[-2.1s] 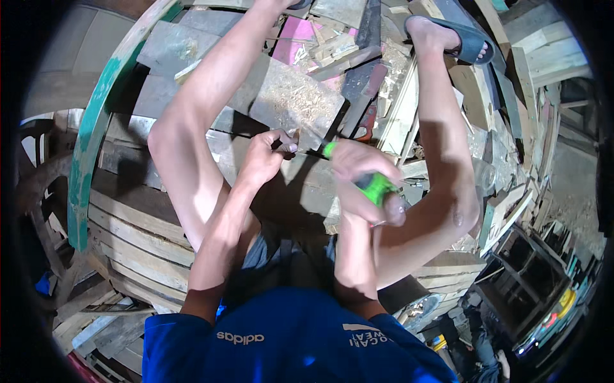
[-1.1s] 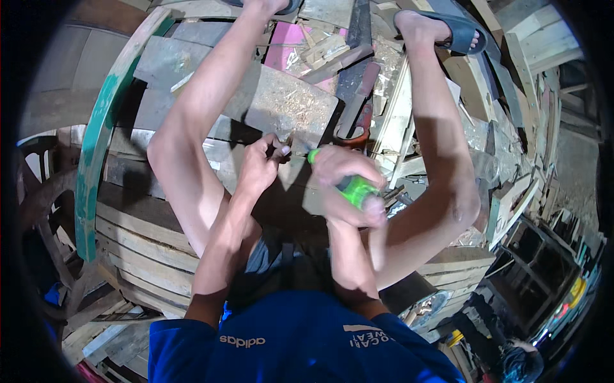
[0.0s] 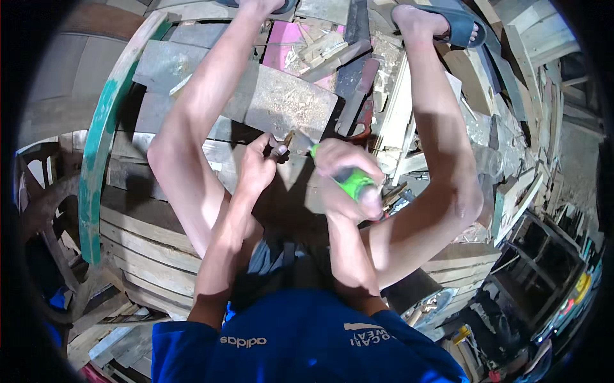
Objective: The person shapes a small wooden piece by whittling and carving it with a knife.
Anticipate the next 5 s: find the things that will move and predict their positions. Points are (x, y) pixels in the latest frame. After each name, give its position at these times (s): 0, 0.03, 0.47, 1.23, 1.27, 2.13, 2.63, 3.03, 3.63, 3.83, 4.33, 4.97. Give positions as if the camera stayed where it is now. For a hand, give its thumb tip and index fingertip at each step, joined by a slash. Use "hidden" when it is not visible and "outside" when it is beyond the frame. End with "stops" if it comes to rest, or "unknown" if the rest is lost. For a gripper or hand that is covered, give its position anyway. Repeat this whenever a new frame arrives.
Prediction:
green and black handled chisel: (347, 177) (356, 187) (355, 184) (325, 167) (327, 169) (358, 191) (333, 167) (358, 188) (364, 173) (377, 203) (335, 174) (356, 175)
right hand: (362, 206)/(322, 171) (380, 217)/(333, 178) (386, 212)/(331, 174) (353, 190)/(313, 164) (351, 188)/(312, 165) (379, 208)/(329, 176) (366, 193)/(319, 168) (403, 213)/(338, 179) (408, 200)/(350, 168) (423, 238)/(354, 189) (372, 198)/(322, 168) (392, 193)/(334, 166)

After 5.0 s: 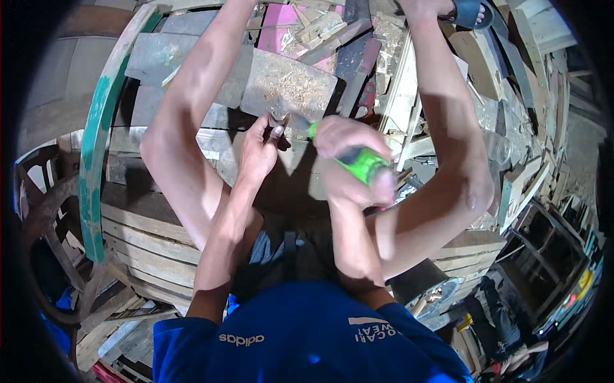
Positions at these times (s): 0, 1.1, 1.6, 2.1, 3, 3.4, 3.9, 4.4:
green and black handled chisel: (355, 159) (340, 150) (350, 158) (345, 156) (358, 168) (359, 175) (325, 154) (363, 185)
left hand: (280, 127)/(276, 133) (273, 139)/(280, 129) (272, 139)/(277, 129) (276, 140)/(281, 130) (266, 142)/(274, 129) stops
right hand: (395, 180)/(332, 150) (385, 183)/(320, 146) (382, 181)/(326, 156) (371, 175)/(319, 151) (406, 197)/(333, 159) (403, 195)/(330, 160) (361, 180)/(314, 155) (414, 216)/(336, 175)

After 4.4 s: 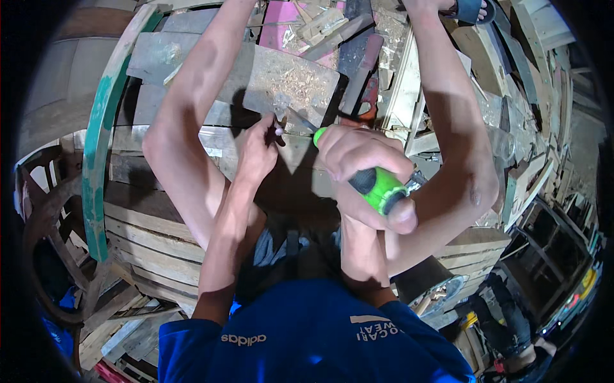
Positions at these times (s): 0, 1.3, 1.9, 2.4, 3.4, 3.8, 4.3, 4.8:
green and black handled chisel: (366, 180) (351, 159) (334, 143) (349, 162) (353, 123) (368, 121) (372, 157) (367, 164)
left hand: (269, 139)/(275, 127) (266, 139)/(274, 127) (270, 137)/(277, 127) (272, 135)/(278, 125) (266, 118)/(266, 124) (270, 125)/(270, 125) (265, 123)/(265, 126) (260, 125)/(262, 126)
right hand: (418, 211)/(337, 170) (405, 196)/(328, 155) (373, 173)/(317, 145) (364, 173)/(317, 148) (377, 132)/(343, 112) (398, 134)/(352, 111) (415, 179)/(349, 152) (418, 194)/(340, 156)

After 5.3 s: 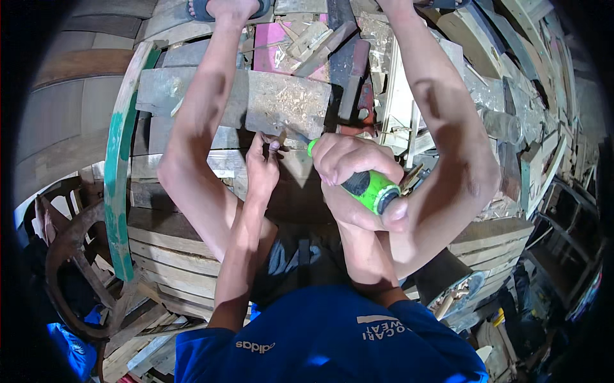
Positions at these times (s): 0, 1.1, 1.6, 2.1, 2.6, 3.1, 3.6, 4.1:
green and black handled chisel: (359, 183) (354, 176) (326, 198) (317, 182) (327, 202) (308, 190) (339, 193) (337, 168)
small pointed wooden piece: (279, 140) (297, 140) (302, 139) (304, 139) (305, 136) (308, 135) (310, 131) (303, 139)
left hand: (274, 140)/(274, 142) (298, 147)/(305, 157) (298, 142)/(304, 147) (311, 145)/(305, 151) (312, 145)/(305, 150) (312, 142)/(307, 151) (317, 139)/(311, 151) (308, 147)/(301, 156)
right hand: (412, 216)/(336, 174) (400, 204)/(341, 171) (353, 234)/(315, 191) (351, 211)/(314, 177) (361, 233)/(315, 190) (319, 219)/(298, 179) (376, 230)/(326, 182) (380, 191)/(332, 163)

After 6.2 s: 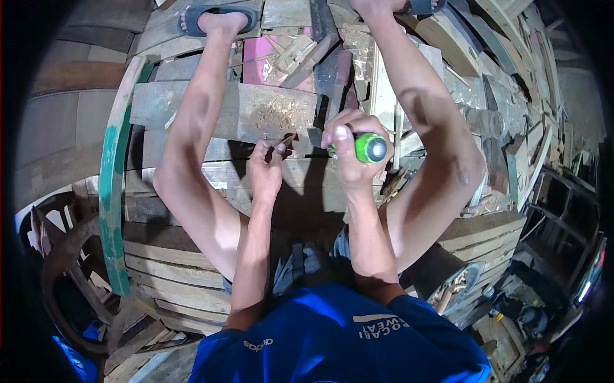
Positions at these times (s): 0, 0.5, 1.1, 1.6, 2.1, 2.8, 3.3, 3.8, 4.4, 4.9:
green and black handled chisel: (363, 147) (346, 156) (345, 162) (368, 173) (353, 163) (374, 171) (348, 159) (339, 162) stops
right hand: (338, 133)/(343, 133) (319, 146)/(328, 149) (315, 152)/(327, 153) (324, 156)/(337, 155) (323, 155)/(334, 157) (328, 155)/(339, 155) (315, 150)/(326, 154) (312, 149)/(323, 152) (312, 149)/(322, 151) (309, 154)/(321, 155)

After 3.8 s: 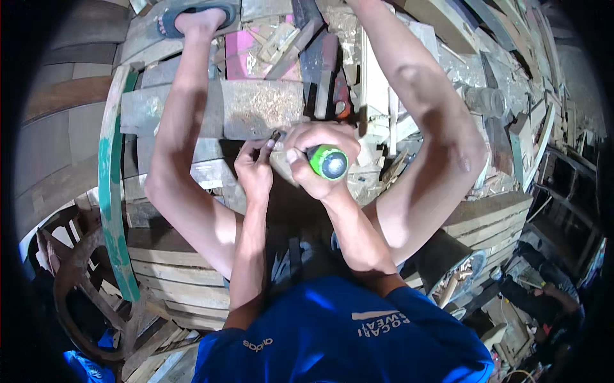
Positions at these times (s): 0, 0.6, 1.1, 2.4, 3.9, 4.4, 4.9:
green and black handled chisel: (319, 158) (322, 155) (323, 156) (332, 150) (328, 183) (335, 184) (333, 171)
small pointed wooden piece: (274, 137) (274, 138) (280, 136) (270, 139) (284, 142) (295, 139) (303, 140)
left hand: (271, 143)/(270, 143) (271, 144)/(269, 144) (272, 144)/(272, 144) (264, 151)/(264, 145) (290, 148)/(294, 149) (293, 146)/(299, 147) (307, 139)/(314, 138)
right hand: (289, 147)/(302, 149) (290, 147)/(302, 147) (288, 152)/(302, 151) (360, 156)/(320, 151) (340, 210)/(342, 190) (346, 204)/(342, 184) (350, 189)/(348, 168)

